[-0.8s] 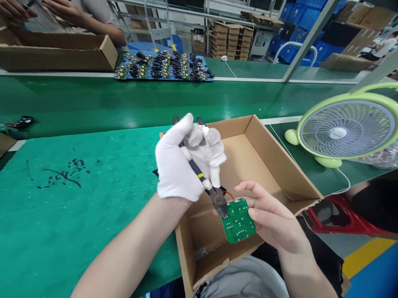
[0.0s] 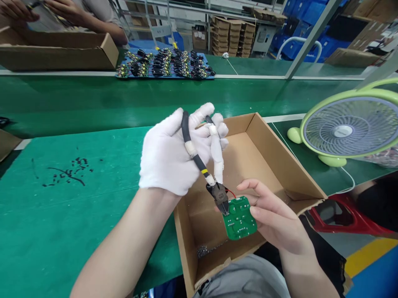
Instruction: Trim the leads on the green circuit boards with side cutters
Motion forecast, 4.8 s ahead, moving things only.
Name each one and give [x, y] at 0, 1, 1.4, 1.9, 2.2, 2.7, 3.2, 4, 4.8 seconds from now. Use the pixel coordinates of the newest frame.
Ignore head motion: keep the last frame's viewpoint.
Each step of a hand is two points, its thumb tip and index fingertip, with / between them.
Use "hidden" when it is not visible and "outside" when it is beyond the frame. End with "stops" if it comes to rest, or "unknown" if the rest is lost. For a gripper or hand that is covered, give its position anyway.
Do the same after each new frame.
side cutters with taped handles: [211, 172] [208, 172] [211, 175] [211, 176] [210, 176] [210, 178] [208, 178] [210, 175] [203, 165]
green circuit board with wired black part: [239, 218] [239, 217] [239, 217] [238, 220] [238, 219] [240, 217] [239, 217] [242, 216] [248, 211]
left hand: [183, 109]/[206, 103] [166, 97]/[196, 107] [177, 104]/[203, 112] [178, 100]/[206, 112] [175, 105]/[197, 117] [176, 108]/[188, 117] [166, 101]/[188, 120] [174, 109]/[194, 116] [148, 103]/[171, 111]
right hand: [249, 206]/[237, 189] [250, 207]/[239, 194] [249, 207]/[239, 193] [248, 208]/[238, 195] [248, 208]/[238, 195] [249, 206]/[239, 195] [246, 204]/[237, 194] [249, 202]/[237, 193] [251, 194]/[243, 186]

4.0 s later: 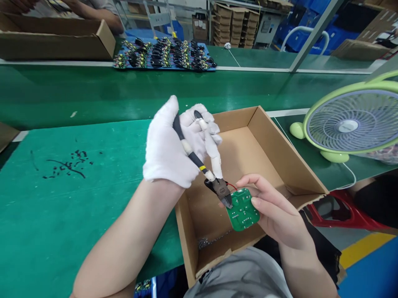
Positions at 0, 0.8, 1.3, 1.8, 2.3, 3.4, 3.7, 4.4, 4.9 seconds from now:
side cutters with taped handles: [211, 168] [203, 158] [200, 153] [210, 154] [212, 160] [214, 161] [214, 163] stops
green circuit board with wired black part: [243, 209] [249, 204] [237, 205] [235, 202] [236, 200] [233, 201] [231, 202] stops
left hand: [174, 99]/[194, 107] [146, 92]/[170, 101] [144, 86]/[158, 101] [141, 92]/[173, 107] [159, 104]/[178, 130] [165, 99]/[181, 127] [168, 102]/[179, 136] [169, 101]/[184, 130] [170, 102]/[184, 133]
right hand: [250, 196]/[238, 186] [252, 187]/[244, 180] [250, 200]/[243, 180] [250, 200]/[246, 179] [250, 197]/[244, 177] [245, 201]/[242, 180] stops

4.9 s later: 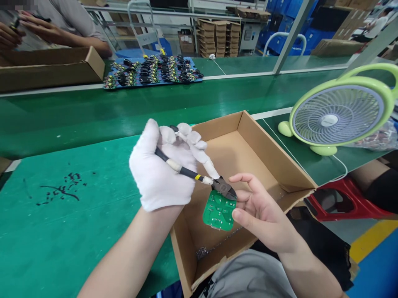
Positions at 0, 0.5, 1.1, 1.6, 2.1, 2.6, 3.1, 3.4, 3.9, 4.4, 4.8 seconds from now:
side cutters with taped handles: [203, 172] [202, 173] [202, 174] [191, 170] [188, 166] [187, 168] [197, 173] [201, 175] [204, 176] [205, 178] [201, 181]
green circuit board with wired black part: [220, 210] [220, 212] [218, 215] [217, 216] [222, 209] [228, 210] [224, 217] [223, 215] [225, 212] [223, 214] [218, 215]
left hand: [152, 119]/[167, 147] [151, 121]/[164, 148] [159, 125]/[165, 152] [140, 119]/[144, 149] [142, 120]/[146, 138] [138, 120]/[140, 139] [150, 123]/[157, 146] [157, 126]/[165, 146] [162, 128]/[170, 148] [164, 128]/[172, 153] [157, 127]/[161, 158]
right hand: [231, 209]/[231, 183] [232, 212]/[231, 186] [229, 216]/[230, 186] [227, 213]/[226, 189] [235, 208]/[233, 184] [242, 195]/[234, 183] [241, 204]/[232, 190] [240, 203]/[234, 189] [243, 203]/[238, 190] [242, 203]/[238, 190] [237, 205]/[232, 191]

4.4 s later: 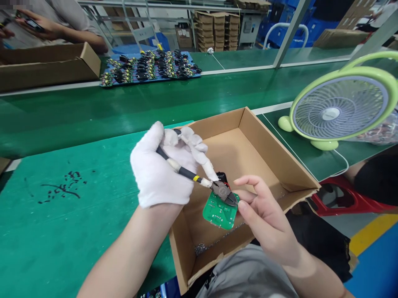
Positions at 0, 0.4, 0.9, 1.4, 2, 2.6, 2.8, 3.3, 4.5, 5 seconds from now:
side cutters with taped handles: [203, 174] [199, 177] [198, 172] [200, 172] [190, 165] [193, 168] [192, 167] [193, 171] [186, 174] [187, 170]
green circuit board with wired black part: [220, 209] [216, 211] [218, 209] [218, 209] [227, 209] [226, 206] [228, 204] [225, 205] [224, 208] [220, 202]
left hand: [160, 124]/[168, 149] [152, 123]/[157, 154] [153, 119]/[162, 148] [154, 121]/[164, 142] [144, 118]/[143, 136] [145, 118]/[152, 139] [136, 118]/[142, 143] [134, 119]/[146, 149] [115, 116]/[123, 157] [128, 115]/[135, 151]
right hand: [240, 198]/[235, 186] [235, 201]/[230, 187] [235, 196]/[231, 187] [236, 196]/[232, 185] [238, 193]/[235, 185] [242, 193]/[238, 185] [245, 193]/[241, 186] [245, 198]/[242, 190] [244, 204]/[238, 199] [238, 194]/[233, 190]

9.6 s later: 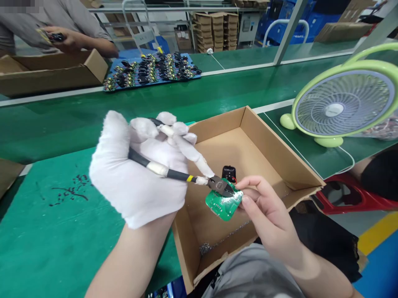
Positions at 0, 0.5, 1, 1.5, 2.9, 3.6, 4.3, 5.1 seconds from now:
side cutters with taped handles: [195, 171] [194, 176] [188, 170] [186, 169] [187, 169] [185, 172] [188, 171] [184, 169]
green circuit board with wired black part: [225, 201] [223, 201] [223, 202] [227, 198] [230, 207] stops
left hand: [114, 111]/[137, 143] [120, 118]/[136, 160] [100, 111]/[125, 152] [117, 109]/[128, 140] [133, 111]/[135, 138] [136, 109]/[134, 145] [142, 105]/[144, 140] [122, 109]/[122, 140]

